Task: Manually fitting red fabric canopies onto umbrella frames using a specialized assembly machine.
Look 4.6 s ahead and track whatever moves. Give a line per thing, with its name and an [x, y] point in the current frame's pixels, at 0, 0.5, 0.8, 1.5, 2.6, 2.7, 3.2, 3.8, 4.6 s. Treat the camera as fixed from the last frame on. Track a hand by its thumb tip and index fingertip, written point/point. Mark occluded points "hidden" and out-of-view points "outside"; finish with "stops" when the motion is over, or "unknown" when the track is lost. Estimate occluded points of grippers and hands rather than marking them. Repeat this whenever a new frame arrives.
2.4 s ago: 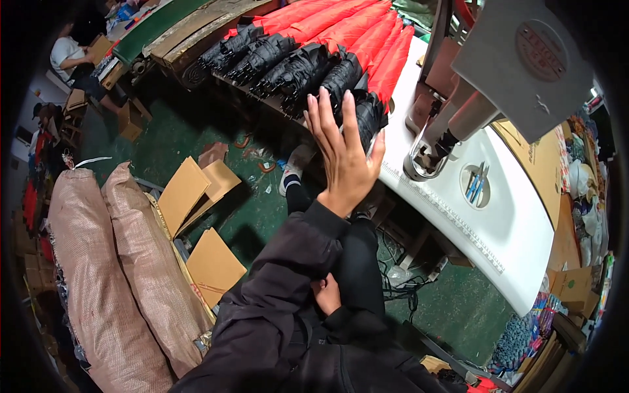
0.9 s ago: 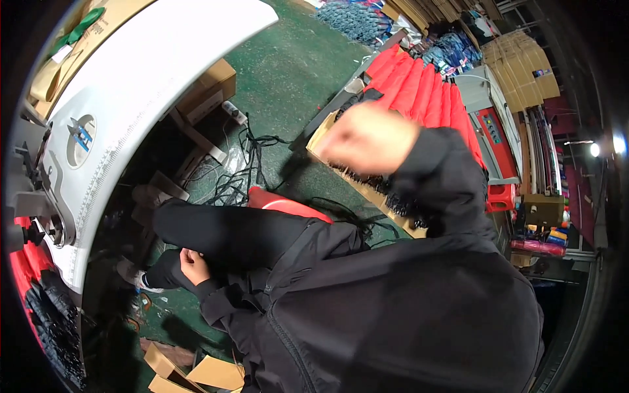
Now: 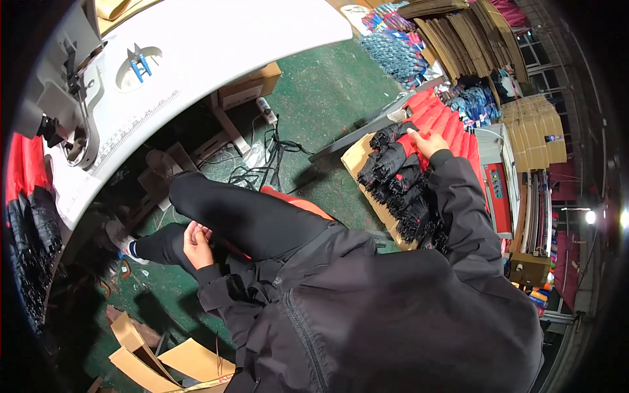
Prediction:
left hand: [196, 227]/[195, 220] [205, 226]/[203, 220] [204, 225]/[201, 219] [275, 226]/[277, 218] [309, 260]/[315, 252] [317, 266]/[324, 259] [233, 232]/[237, 236] [201, 232]/[213, 235] [199, 239]/[210, 238]
right hand: [408, 134]/[427, 140] [402, 134]/[414, 138] [404, 131]/[409, 138] [326, 366]/[310, 359] outside/[390, 374] outside/[388, 369] [268, 249]/[272, 235] [412, 137]/[428, 155] [396, 132]/[403, 138]

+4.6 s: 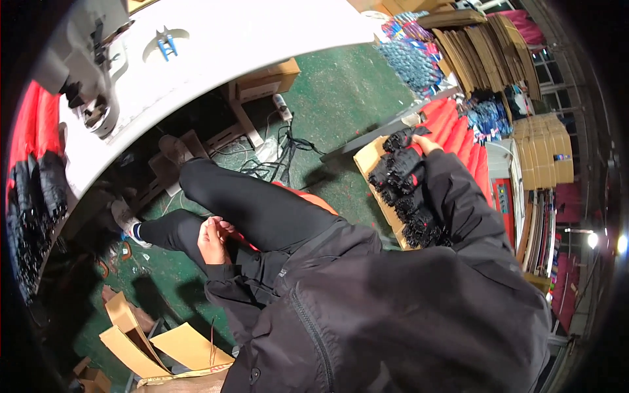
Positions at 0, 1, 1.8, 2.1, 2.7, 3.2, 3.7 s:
pair of folded red and black umbrellas: [419, 143] hidden [61, 254] [82, 235] [77, 234] [47, 259] [52, 330]
left hand: [209, 220]/[219, 220] [356, 215]/[230, 136] [218, 276]/[184, 260] [202, 265]/[189, 241] [257, 260]/[188, 262] [218, 276]/[163, 285] [220, 360]/[154, 351]
right hand: [412, 137]/[419, 144] [294, 194]/[352, 81] [163, 275]/[141, 254] [166, 259]/[150, 244] [175, 286]/[140, 248] [130, 317]/[92, 276] [133, 388]/[100, 361]

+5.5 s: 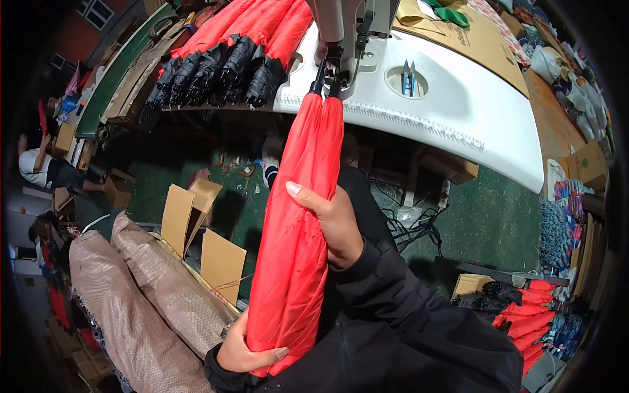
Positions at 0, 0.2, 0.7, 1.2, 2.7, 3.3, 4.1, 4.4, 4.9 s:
pair of folded red and black umbrellas: [300, 221] [298, 220] [297, 220] [309, 222] [279, 219] [194, 180] [213, 23] [239, 39] [239, 39]
left hand: [286, 355]/[275, 301] [286, 354]/[274, 301] [287, 353]/[275, 302] [292, 355]/[284, 304] [292, 346]/[248, 309] [239, 287]/[195, 263] [185, 51]/[170, 38] [197, 102]/[197, 93] [160, 98]/[151, 108]
right hand: [295, 187]/[291, 178] [294, 186]/[288, 179] [295, 185]/[289, 180] [299, 202]/[305, 181] [257, 226]/[264, 204] [267, 230]/[266, 212] [319, 250]/[315, 246] stops

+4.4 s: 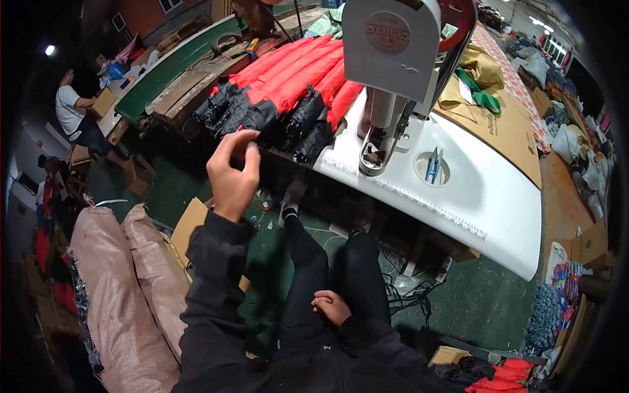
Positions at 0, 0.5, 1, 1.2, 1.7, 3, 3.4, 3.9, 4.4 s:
left hand: [252, 144]/[254, 135] [216, 122]/[204, 126] unknown
right hand: [316, 299]/[314, 294] [315, 301]/[312, 296] [315, 300]/[313, 296] [316, 299]/[313, 295] [316, 302]/[314, 298] [501, 365]/[493, 381] [539, 273]/[532, 288] [535, 304]/[525, 308] [512, 361]/[504, 358]

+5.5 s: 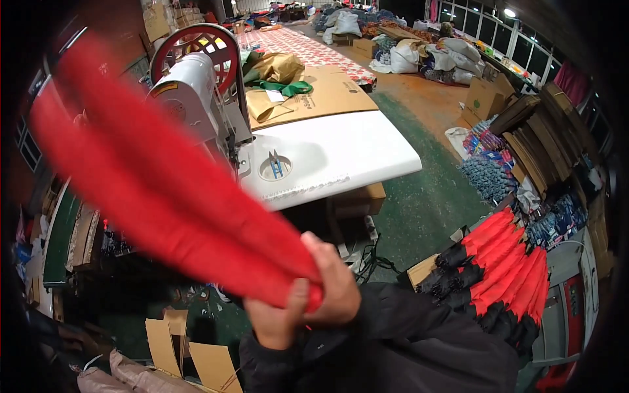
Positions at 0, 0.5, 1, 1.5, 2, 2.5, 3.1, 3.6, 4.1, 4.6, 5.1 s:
pair of folded red and black umbrellas: [182, 201] [155, 282] [209, 237] [214, 233] [207, 235] [216, 239] [213, 241] [187, 233] [198, 307] [239, 314] [244, 302]
left hand: [303, 282]/[272, 257] [234, 314]/[209, 302] [279, 318]/[266, 298] [289, 320]/[275, 297] [300, 322]/[268, 304] [300, 323]/[280, 306] [295, 324]/[282, 305] [284, 322]/[248, 300] outside/[232, 367] outside/[267, 374] outside/[263, 360]
right hand: [299, 290]/[311, 236] [246, 309]/[228, 269] [230, 275]/[221, 267] [230, 281]/[220, 275] [226, 275]/[218, 266] [226, 269]/[223, 255] [239, 304]/[219, 267] [203, 295]/[191, 257] [188, 317]/[182, 309] [221, 300]/[221, 301] [230, 279]/[229, 281]

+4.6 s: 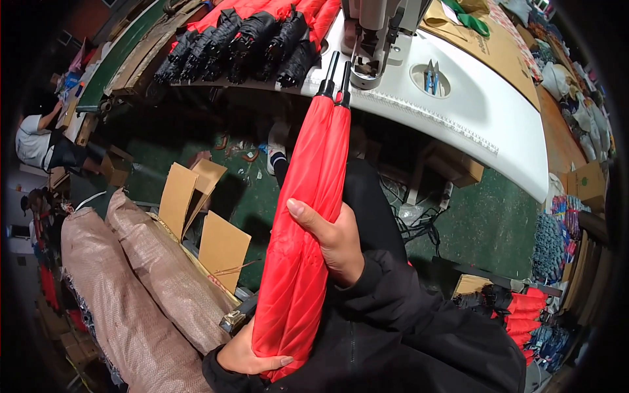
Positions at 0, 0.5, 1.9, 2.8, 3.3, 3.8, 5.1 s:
pair of folded red and black umbrellas: [305, 226] [325, 216] [329, 211] [341, 215] [300, 243] [183, 195] [205, 40]
left hand: [295, 362]/[285, 306] [303, 353]/[294, 292] [306, 341]/[295, 285] [309, 339]/[301, 286] [301, 351]/[285, 303] [274, 304]/[220, 286] [153, 103]/[141, 99]
right hand: [296, 202]/[291, 197] [324, 180]/[316, 177] [329, 166]/[319, 166] [339, 175]/[334, 168] [296, 220]/[294, 205] [183, 253]/[186, 191] [332, 242]/[330, 231]

